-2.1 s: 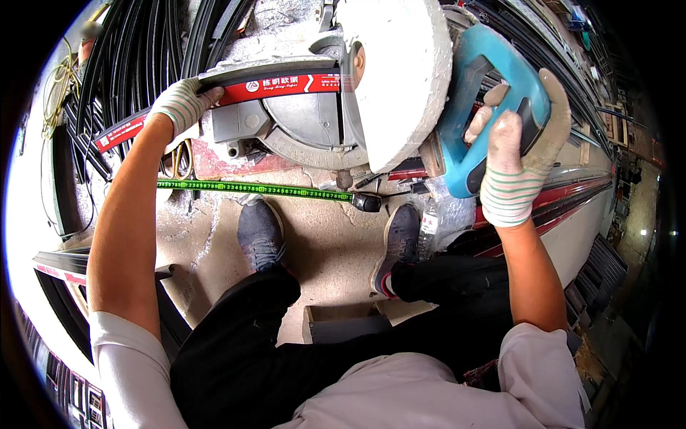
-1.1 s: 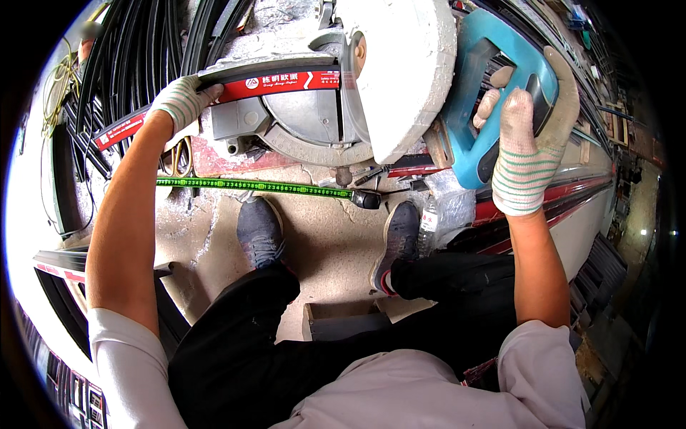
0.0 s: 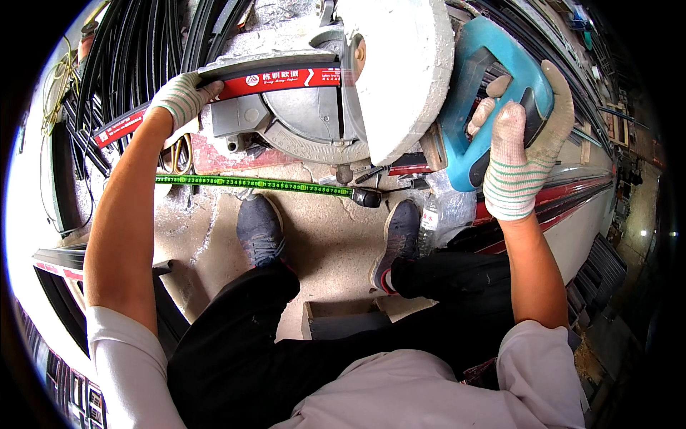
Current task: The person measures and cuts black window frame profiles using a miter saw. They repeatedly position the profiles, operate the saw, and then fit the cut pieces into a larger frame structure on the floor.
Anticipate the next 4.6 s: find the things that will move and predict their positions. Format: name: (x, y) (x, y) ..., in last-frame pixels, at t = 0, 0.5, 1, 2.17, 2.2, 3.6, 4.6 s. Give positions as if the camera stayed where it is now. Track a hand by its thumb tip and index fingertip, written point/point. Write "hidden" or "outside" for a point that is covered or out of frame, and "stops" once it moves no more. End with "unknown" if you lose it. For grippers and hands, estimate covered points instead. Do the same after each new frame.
black window profile with red label: (227, 82) (227, 82) (228, 82) (229, 82) (228, 82) (135, 323) (143, 324)
miter saw head with teal handle: (439, 86) (437, 86) (433, 90) (423, 97) (424, 96) outside outside
left hand: (222, 86)/(210, 84) (220, 86)/(208, 84) (220, 87)/(209, 84) (219, 87)/(211, 84) (220, 86)/(212, 83) (152, 346)/(141, 343) (150, 337)/(144, 330)
right hand: (510, 105)/(545, 65) (504, 104)/(541, 67) (493, 112)/(539, 77) (462, 143)/(516, 110) (464, 141)/(519, 107) outside outside

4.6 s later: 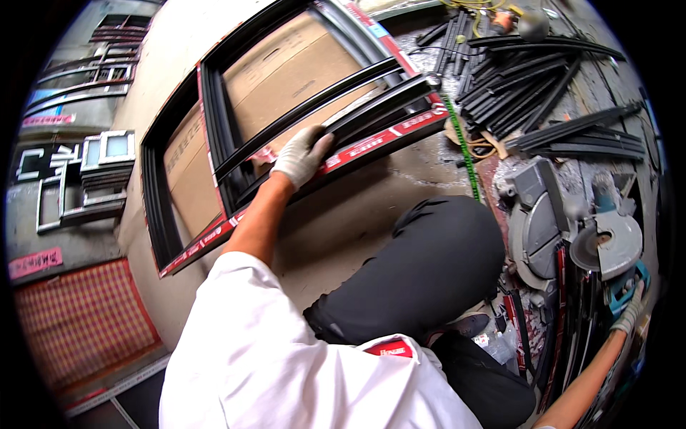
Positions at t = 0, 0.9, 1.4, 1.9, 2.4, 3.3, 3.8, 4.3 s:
black window profile with red label: (339, 130) (335, 140) (334, 139) (329, 139) (328, 139) (328, 143) (327, 143) (332, 142)
left hand: (331, 139)/(323, 129) (319, 143)/(315, 140) (313, 146)/(309, 141) (308, 148)/(304, 144) (309, 147)/(302, 142) (306, 153)/(302, 146) (306, 151)/(302, 145) (313, 147)/(310, 143)

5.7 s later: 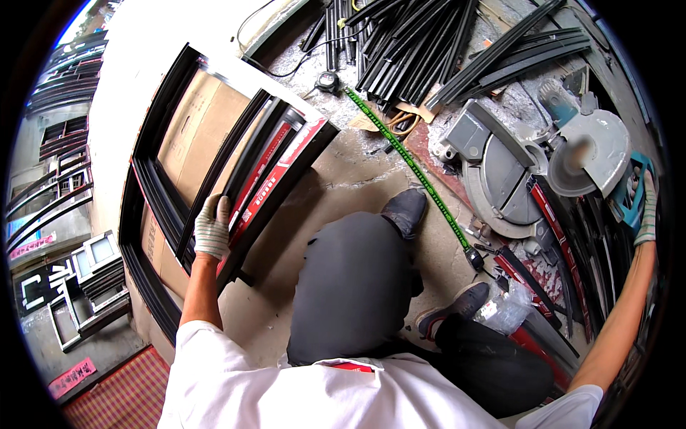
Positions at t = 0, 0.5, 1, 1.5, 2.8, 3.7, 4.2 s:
black window profile with red label: (238, 182) (372, 101) (447, 121) (457, 113) stops
miter saw head with teal handle: (608, 159) (604, 160) (601, 168) (600, 180) (597, 186) (578, 211) (580, 214)
left hand: (223, 200)/(222, 197) (338, 136)/(333, 100) (441, 118)/(434, 118) (454, 115)/(445, 107) stops
right hand: (642, 168)/(636, 166) (643, 163)/(638, 160) (643, 164)/(649, 153) (646, 168)/(652, 155) (644, 180)/(651, 162) (599, 236)/(621, 228) (604, 234)/(624, 224)

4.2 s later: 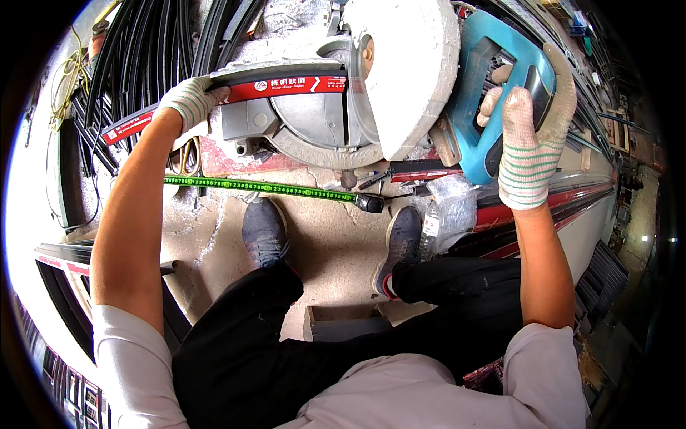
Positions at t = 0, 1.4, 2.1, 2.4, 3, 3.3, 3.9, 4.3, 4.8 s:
right hand: (514, 89)/(539, 49) (510, 94)/(536, 59) (502, 108)/(535, 68) (511, 90)/(540, 54) (507, 102)/(537, 61) (510, 91)/(534, 53) (510, 93)/(543, 60) (508, 96)/(538, 56) (508, 99)/(540, 59)

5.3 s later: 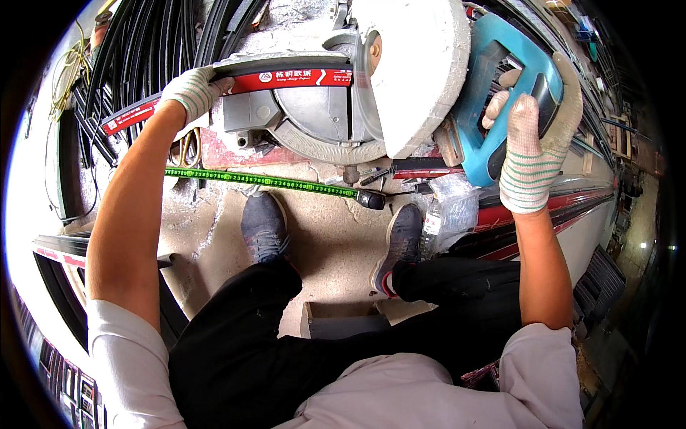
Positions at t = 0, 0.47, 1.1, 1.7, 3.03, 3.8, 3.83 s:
miter saw head with teal handle: (457, 83) (452, 86) (457, 84) (452, 88) (442, 93) (447, 91) (451, 87)
right hand: (521, 97)/(552, 59) (513, 106)/(548, 68) (521, 97)/(551, 58) (508, 109)/(545, 72) (488, 129)/(536, 94) (490, 127)/(537, 88) (501, 113)/(543, 74)

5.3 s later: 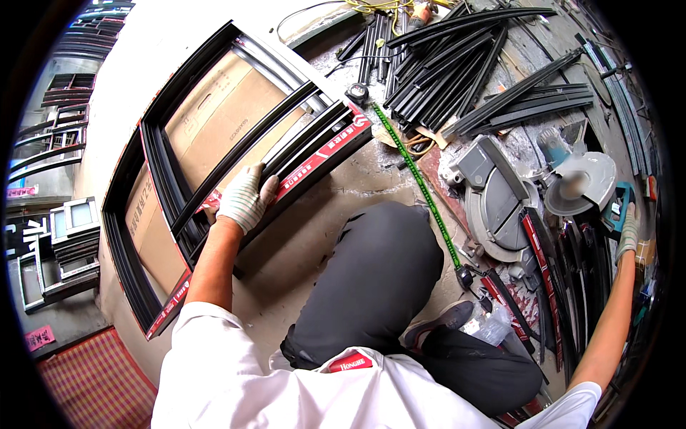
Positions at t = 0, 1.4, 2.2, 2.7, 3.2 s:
black window profile with red label: (282, 160) (265, 172) (273, 169) (273, 171) (296, 153)
left hand: (272, 181)/(259, 166) (263, 174)/(257, 178) (259, 186)/(251, 185) (256, 186)/(251, 184) (293, 158)/(280, 156)
right hand: (629, 199)/(626, 198) (630, 183)/(630, 184) (636, 207)/(633, 206) (639, 208)/(636, 207) (634, 199)/(627, 200)

